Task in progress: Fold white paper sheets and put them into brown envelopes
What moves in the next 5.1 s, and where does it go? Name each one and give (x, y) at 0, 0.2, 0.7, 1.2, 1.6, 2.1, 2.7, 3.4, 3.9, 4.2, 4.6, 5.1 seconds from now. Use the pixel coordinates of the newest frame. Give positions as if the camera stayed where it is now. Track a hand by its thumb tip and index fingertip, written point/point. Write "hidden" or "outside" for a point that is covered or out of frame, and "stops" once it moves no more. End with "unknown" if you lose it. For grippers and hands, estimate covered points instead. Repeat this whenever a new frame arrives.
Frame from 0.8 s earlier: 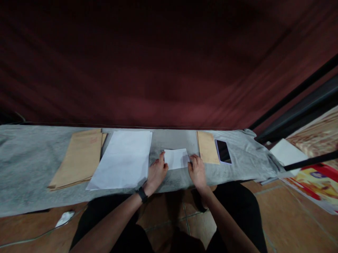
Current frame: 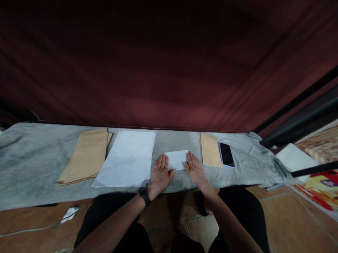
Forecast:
folded white paper sheet: (177, 160) (176, 162) (179, 163) (168, 166) (169, 167) (171, 168) (173, 170) (170, 172) stops
brown envelope: (87, 155) (87, 155) (87, 155) (87, 155) (87, 155) (87, 155) (87, 155) (87, 155) (87, 155) (89, 153) (82, 154) (60, 155)
left hand: (173, 170)/(167, 158) (172, 171)/(169, 160) (170, 163)/(172, 164) (164, 159)/(167, 152) (175, 169)/(170, 157) (169, 170)/(165, 159) (168, 175)/(169, 163) (164, 178)/(164, 165) (124, 160)/(117, 150) (92, 163)/(68, 164) (85, 166)/(59, 167) (82, 158)/(78, 163)
right hand: (185, 164)/(187, 154) (186, 168)/(187, 157) (188, 162)/(186, 160) (177, 162)/(177, 152) (172, 169)/(168, 160) (182, 169)/(183, 158) (171, 171)/(169, 161) (182, 170)/(183, 160) (173, 173)/(172, 162) stops

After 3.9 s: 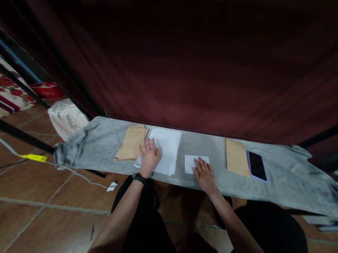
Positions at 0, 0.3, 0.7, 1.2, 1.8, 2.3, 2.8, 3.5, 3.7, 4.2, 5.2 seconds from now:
folded white paper sheet: (196, 165) (197, 164) (197, 164) (197, 163) (198, 157) (198, 157) (198, 157) (198, 157) (198, 157) (196, 160) (191, 161)
brown envelope: (132, 142) (134, 141) (130, 141) (120, 138) (177, 146) (180, 147) (191, 148) (174, 160) (173, 159) (162, 153) (161, 154)
left hand: (157, 149)/(153, 141) (136, 148)/(122, 146) (131, 150)/(117, 147) (132, 143)/(129, 146) (177, 156)/(174, 155) (180, 158)/(178, 156) (188, 169)/(187, 158) (181, 173)/(187, 153) (179, 169)/(184, 149) (167, 164)/(169, 143) (197, 184)/(194, 165)
right hand: (195, 170)/(195, 161) (195, 170)/(196, 161) (195, 170)/(195, 160) (194, 168)/(195, 160) (195, 162)/(193, 160) (195, 160)/(193, 158) (207, 156)/(206, 150) (189, 163)/(188, 158) (190, 158)/(189, 157) (188, 166)/(188, 158) (203, 168)/(203, 158)

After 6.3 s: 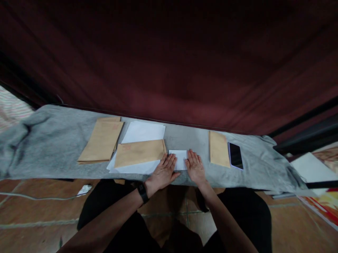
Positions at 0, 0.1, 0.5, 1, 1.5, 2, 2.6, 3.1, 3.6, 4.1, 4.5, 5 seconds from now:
folded white paper sheet: (181, 160) (183, 160) (187, 160) (190, 160) (188, 160) (190, 161) (187, 160) (186, 160) (193, 153) (191, 155) stops
left hand: (179, 174)/(178, 160) (182, 172)/(183, 158) (188, 163)/(183, 150) (181, 163)/(176, 151) (179, 163)/(177, 152) (179, 165)/(177, 154) (180, 170)/(178, 158) (179, 171)/(177, 159) (190, 169)/(190, 155) (188, 163)/(191, 151) (184, 160)/(181, 149) (186, 162)/(188, 152)
right hand: (187, 162)/(188, 152) (187, 162)/(188, 152) (188, 162)/(188, 152) (190, 159)/(191, 151) (185, 161)/(185, 153) (194, 162)/(195, 152) (190, 168)/(190, 158) (189, 154)/(184, 149) (199, 163)/(192, 159) (189, 158)/(185, 151) (196, 158)/(196, 148) (190, 161)/(187, 153)

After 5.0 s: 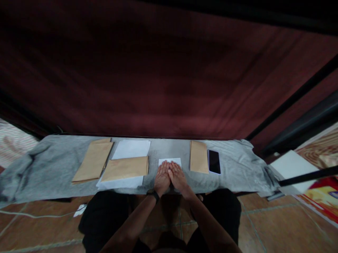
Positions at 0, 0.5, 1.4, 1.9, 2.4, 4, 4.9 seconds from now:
brown envelope: (126, 169) (126, 169) (126, 169) (126, 169) (127, 169) (141, 167) (137, 171)
left hand: (168, 173)/(170, 163) (165, 173)/(162, 164) (163, 178)/(163, 166) (144, 177)/(138, 159) (144, 177)/(137, 160) (142, 176)/(146, 158) (140, 180)/(142, 159)
right hand: (171, 172)/(168, 164) (178, 170)/(179, 162) (173, 169)/(174, 160) (149, 168)/(145, 164) unknown

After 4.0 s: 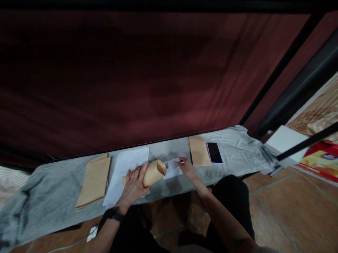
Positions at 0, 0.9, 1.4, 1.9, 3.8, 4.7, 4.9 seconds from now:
brown envelope: (145, 176) (140, 181) (146, 179) (157, 176) (169, 164) stops
left hand: (147, 184)/(147, 165) (146, 188)/(144, 168) (150, 188)/(149, 168) (160, 186)/(162, 166) unknown

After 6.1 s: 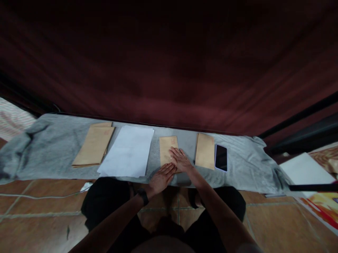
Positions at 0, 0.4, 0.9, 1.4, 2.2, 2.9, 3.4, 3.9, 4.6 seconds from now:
brown envelope: (170, 154) (170, 155) (169, 156) (170, 155) (170, 155) (178, 154) stops
left hand: (173, 177)/(177, 170) (173, 178)/(177, 170) (173, 178)/(177, 170) (167, 175)/(175, 169) (164, 174)/(170, 171) (178, 171)/(182, 164) (181, 155)/(183, 148) (181, 155)/(184, 147) (171, 173)/(173, 163)
right hand: (172, 158)/(169, 152) (171, 153)/(170, 145) (178, 176)/(175, 167) (178, 170)/(175, 164) (175, 175)/(173, 166) (184, 169)/(183, 175) (177, 177)/(180, 166) (183, 177)/(182, 167) (191, 169)/(190, 163)

